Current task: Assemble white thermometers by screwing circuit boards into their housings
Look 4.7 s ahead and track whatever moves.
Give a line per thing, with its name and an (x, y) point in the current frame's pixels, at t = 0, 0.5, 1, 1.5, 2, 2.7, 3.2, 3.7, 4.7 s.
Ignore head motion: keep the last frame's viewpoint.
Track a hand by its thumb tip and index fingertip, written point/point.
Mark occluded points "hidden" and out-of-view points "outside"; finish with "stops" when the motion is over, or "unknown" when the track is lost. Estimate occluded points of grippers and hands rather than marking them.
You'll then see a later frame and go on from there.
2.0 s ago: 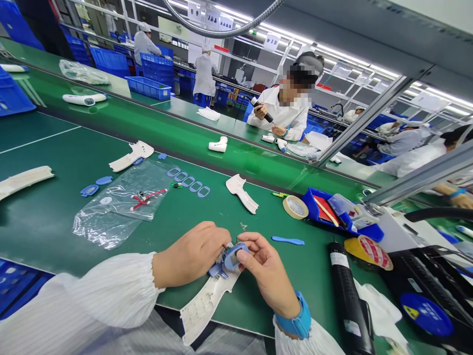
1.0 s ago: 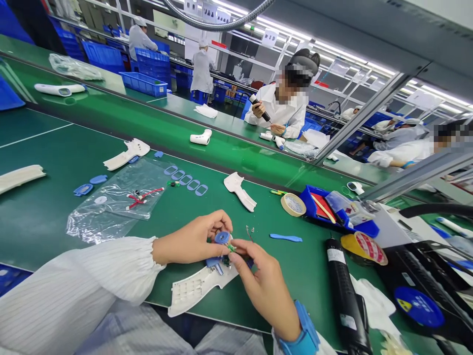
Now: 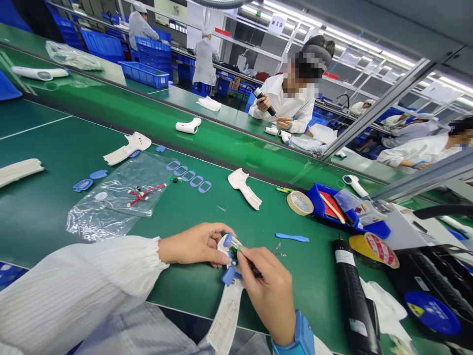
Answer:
white housing half with blue trigger: (232, 288) (230, 288) (230, 286) (227, 289) (244, 268) (243, 265) (235, 254) (234, 266) (239, 245)
wired circuit board with blue display and sensor: (236, 250) (233, 247) (232, 245) (230, 247) (241, 238) (242, 232) (242, 227) (236, 238) (242, 238)
left hand: (232, 264)/(237, 240) (235, 244)/(237, 234) (232, 251)/(237, 232) (231, 239)/(233, 236) (227, 239)/(237, 222) (226, 233)/(234, 218) (217, 218)/(222, 215) (232, 218)/(227, 226) (243, 233)/(245, 218)
right hand: (242, 256)/(237, 252) (241, 255)/(233, 250) (243, 255)/(233, 252) (237, 258)/(228, 254) (243, 249)/(244, 231) (229, 229)/(233, 226) (246, 237)/(244, 217) (251, 239)/(245, 232) (251, 238)/(247, 229)

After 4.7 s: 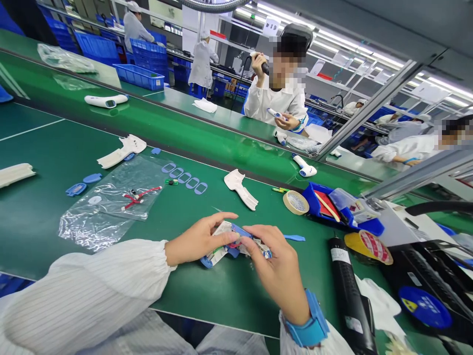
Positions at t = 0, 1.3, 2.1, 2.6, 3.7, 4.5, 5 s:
wired circuit board with blue display and sensor: (238, 240) (226, 246) (223, 240) stops
left hand: (238, 234)/(241, 220) (242, 242)/(238, 244) (235, 219)/(232, 231) (235, 221)/(233, 229) stops
right hand: (246, 239)/(242, 230) (239, 248)/(235, 241) (241, 253)/(244, 253) (242, 248)/(243, 248) (255, 244)/(254, 242) (256, 244)/(257, 245) (258, 245)/(257, 247)

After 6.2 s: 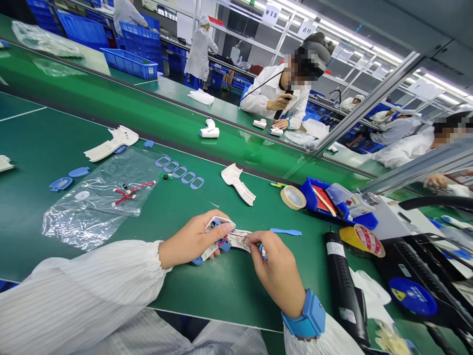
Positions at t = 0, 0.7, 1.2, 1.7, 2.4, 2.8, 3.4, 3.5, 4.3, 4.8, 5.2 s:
white housing half with blue trigger: (235, 239) (236, 241) (236, 235) (236, 235) (235, 236) (234, 234) (231, 234) (231, 236) (215, 225) (222, 228) (231, 234)
wired circuit board with blue display and sensor: (220, 238) (219, 238) (218, 235) (218, 235) (218, 237) (216, 233) (214, 232) (214, 232) (197, 224) (203, 223) hidden
white housing cover half: (237, 182) (237, 182) (237, 182) (237, 182) (237, 182) (237, 182) (237, 182) (237, 182) (237, 184) (247, 202) (219, 242)
left hand: (234, 223)/(231, 226) (234, 224)/(232, 226) (232, 219)/(230, 221) (233, 220)/(231, 222) (233, 223)/(231, 223) (230, 211)/(227, 223) (227, 207)/(225, 223) (227, 209)/(224, 226) (211, 220)/(210, 214) (212, 211)/(218, 214) (213, 213)/(226, 220)
right hand: (256, 242)/(249, 246) (248, 239)/(240, 236) (253, 241)/(250, 240) (248, 244)/(245, 243) (247, 241)/(249, 245) (244, 237)/(240, 227) (239, 244)/(236, 227) (237, 248)/(233, 233) (241, 197)/(243, 184) (274, 220)/(259, 218) (252, 249)/(237, 248)

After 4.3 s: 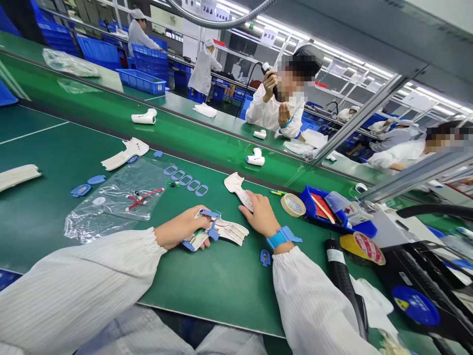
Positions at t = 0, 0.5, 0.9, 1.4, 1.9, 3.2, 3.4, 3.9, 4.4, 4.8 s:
white housing half with blue trigger: (220, 229) (227, 231) (235, 237) (234, 237) (226, 234) (237, 239) (243, 240) (235, 228) (220, 241) (220, 238)
white housing cover half: (240, 191) (250, 208) (225, 242) (228, 240) (225, 244) (235, 251) (241, 249) (231, 235) (221, 242) (217, 238)
left hand: (217, 224)/(215, 219) (218, 216)/(223, 219) (220, 217)/(231, 224) (227, 244)/(230, 226) (227, 252)/(233, 220) (236, 257)/(242, 237) (236, 254)/(246, 237) (220, 230)/(221, 212) (231, 250)/(236, 229) (238, 214)/(235, 214)
right hand: (244, 204)/(246, 191) (275, 225)/(261, 223) (255, 251)/(241, 251) (256, 248)/(253, 243) (232, 249)/(234, 227) (245, 253)/(239, 231) (249, 252)/(244, 232) (240, 250)/(241, 227) (261, 263)/(250, 248) (270, 258)/(259, 249)

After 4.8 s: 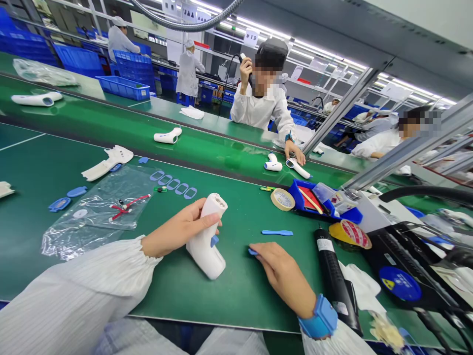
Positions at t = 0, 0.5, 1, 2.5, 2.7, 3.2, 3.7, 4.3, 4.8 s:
white housing half with blue trigger: (205, 240) (222, 225) (225, 229) (238, 230) (234, 229) (208, 244) (210, 250) (240, 264) (240, 264)
white housing cover half: (200, 240) (220, 234) (222, 238) (239, 235) (233, 237) (201, 245) (204, 250) (240, 261) (240, 261)
blue battery cap: (253, 252) (242, 236) (243, 235) (275, 226) (268, 217) (201, 311) (222, 291) (258, 281) (258, 281)
left hand: (222, 214)/(221, 215) (230, 241)/(234, 228) (231, 245)/(238, 231) (233, 245)/(234, 229) (232, 240)/(231, 231) (203, 193)/(208, 214) (225, 198)/(219, 227) (247, 210)/(238, 213) (299, 198)/(297, 193)
right hand: (260, 255)/(248, 246) (248, 237)/(240, 228) (246, 233)/(242, 227) (237, 231)/(238, 221) (238, 230)/(240, 216) (165, 303)/(173, 296) (193, 286)/(201, 287) (349, 289)/(339, 274) (345, 276)/(326, 273)

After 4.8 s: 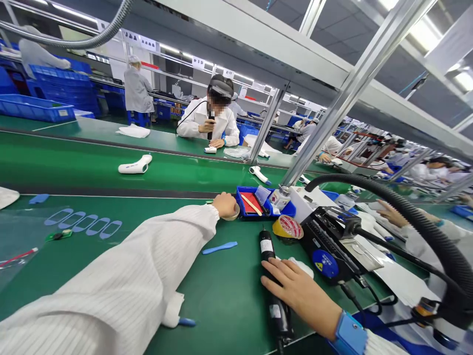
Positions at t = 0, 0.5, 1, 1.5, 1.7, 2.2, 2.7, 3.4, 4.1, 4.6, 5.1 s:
white housing half with blue trigger: (169, 314) (169, 314) (169, 314) (169, 314) (169, 314) (169, 314) (144, 284) (144, 282) (139, 284) (106, 284) (109, 295)
white housing cover half: (171, 308) (171, 308) (171, 308) (171, 308) (171, 308) (171, 308) (143, 274) (143, 273) (136, 274) (101, 288) (99, 300)
blue battery cap: (187, 321) (187, 321) (187, 321) (187, 321) (187, 321) (187, 321) (187, 322) (186, 322) (188, 307) (118, 214) (117, 218)
black electric screwdriver: (274, 287) (374, 262) (331, 259) (239, 276) (232, 274) (236, 278) (219, 258) (195, 251) (250, 289) (263, 292) hidden
left hand: (240, 205)/(239, 201) (239, 203)/(238, 199) (218, 212)/(219, 211) (169, 293)/(176, 290) (168, 292)/(176, 290) (164, 296)/(176, 292) (172, 335)/(179, 298) (173, 332)/(176, 303) (168, 319)/(182, 285) (119, 216)/(133, 227) (117, 214)/(124, 233)
right hand: (277, 277)/(263, 280) (393, 275)/(378, 234) (409, 285)/(326, 228) (305, 291)/(225, 237) unknown

